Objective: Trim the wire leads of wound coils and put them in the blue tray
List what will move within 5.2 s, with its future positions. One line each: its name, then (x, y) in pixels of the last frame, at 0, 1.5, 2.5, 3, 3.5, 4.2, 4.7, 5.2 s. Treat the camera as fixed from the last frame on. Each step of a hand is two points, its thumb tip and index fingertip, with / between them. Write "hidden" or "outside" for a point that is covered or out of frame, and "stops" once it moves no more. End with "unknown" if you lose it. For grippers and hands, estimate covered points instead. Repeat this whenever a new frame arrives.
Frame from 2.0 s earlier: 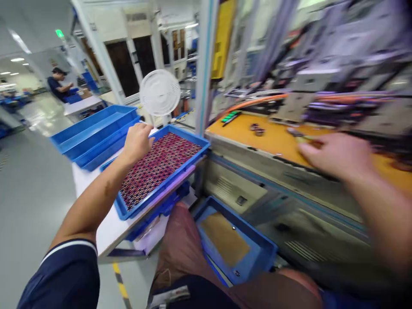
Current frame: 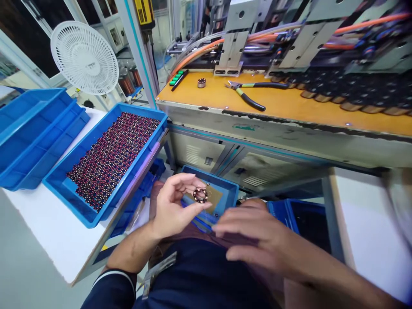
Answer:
wound ring coil: (200, 195) (218, 206) (227, 228) (218, 215) (217, 219) (216, 218) (219, 219) (220, 220)
left hand: (211, 210)/(195, 177) (221, 221)/(220, 198) (225, 244)/(230, 224) (221, 233)/(222, 207) (220, 238)/(222, 208) (219, 243)/(223, 210) (220, 238)/(223, 212) (219, 237)/(226, 213)
right hand: (223, 246)/(216, 236) (230, 202)/(236, 218) (213, 209)/(223, 215) (229, 203)/(235, 214) (226, 209)/(228, 222) (230, 214)/(236, 229) (239, 219)/(230, 212) (239, 220)/(234, 224)

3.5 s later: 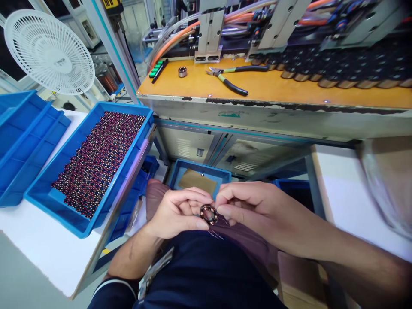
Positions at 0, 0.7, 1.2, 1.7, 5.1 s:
wound ring coil: (209, 215) (207, 214) (210, 214) (212, 215) (200, 204)
left hand: (212, 235)/(212, 204) (213, 239)/(213, 205) (212, 234)/(214, 207) (212, 233)/(217, 207) (197, 207)/(205, 200)
right hand: (216, 204)/(219, 216) (220, 207)/(227, 222) (229, 212)/(219, 207) (230, 213)/(225, 218) (214, 205)/(213, 209)

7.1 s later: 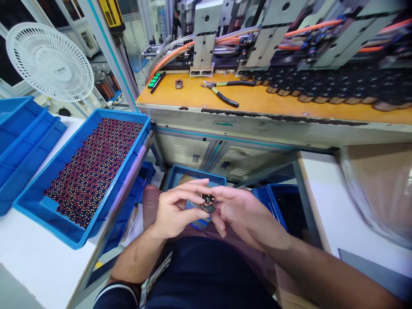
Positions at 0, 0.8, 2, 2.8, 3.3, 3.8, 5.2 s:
wound ring coil: (207, 203) (213, 199) (202, 202) (201, 206) (177, 194) (181, 188) (187, 187)
wire cutters with green and black handles: (221, 89) (221, 89) (221, 89) (221, 89) (213, 91) (244, 131) (219, 220)
left hand: (211, 221)/(205, 205) (222, 213)/(216, 191) (207, 211)/(209, 200) (203, 216)/(208, 210) (180, 204)/(181, 198) (182, 196)/(183, 189) (188, 197)/(191, 190)
right hand: (220, 205)/(203, 201) (219, 206)/(215, 201) (242, 200)/(238, 204) (213, 198)/(222, 212) (205, 101)/(215, 87) (244, 147)/(237, 126) (225, 241)/(208, 206)

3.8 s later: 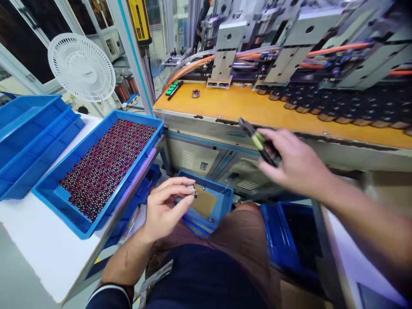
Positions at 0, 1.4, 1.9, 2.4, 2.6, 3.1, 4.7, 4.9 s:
wound ring coil: (192, 191) (198, 192) (198, 193) (201, 197) (202, 199) (202, 201) (103, 202) (68, 199)
wire cutters with green and black handles: (260, 143) (226, 227) (226, 224) (234, 230) (232, 231) (230, 231) hidden hidden
left hand: (192, 200)/(194, 193) (198, 202)/(202, 195) (197, 202)/(202, 195) (199, 209)/(190, 197) (197, 210)/(191, 198) (198, 212)/(192, 200) (107, 204)/(107, 197) (79, 197)/(76, 195)
right hand: (258, 159)/(253, 137) (232, 251)/(217, 213) (228, 241)/(214, 212) (246, 260)/(229, 217) (243, 260)/(226, 217) (241, 258)/(221, 216) unknown

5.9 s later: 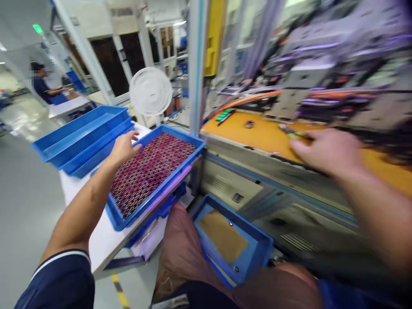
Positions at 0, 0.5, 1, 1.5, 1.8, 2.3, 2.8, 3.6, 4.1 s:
wound ring coil: (249, 124) (245, 115) (232, 166) (248, 227) (256, 234) (262, 244) (266, 247) (263, 245) (264, 248)
wire cutters with green and black handles: (297, 135) (292, 126) (300, 124) (316, 134) stops
left hand: (143, 146)/(141, 135) (254, 110)/(246, 105) (238, 177)/(224, 147) (249, 238)/(240, 198) (259, 249)/(247, 200) (267, 262)/(256, 210) (262, 261)/(264, 216) (261, 258)/(263, 219) (260, 260)/(270, 223)
right hand: (288, 131)/(300, 140) (285, 131)/(295, 129) (294, 132)/(300, 124) (272, 262)/(259, 259) (276, 301)/(263, 291) (272, 245)/(276, 259) (278, 248)/(280, 257) (266, 253)/(266, 260) (270, 255)/(264, 253)

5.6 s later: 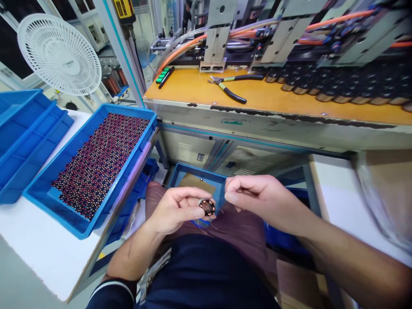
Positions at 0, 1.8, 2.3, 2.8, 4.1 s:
wound ring coil: (207, 208) hidden hidden (212, 219) (225, 215)

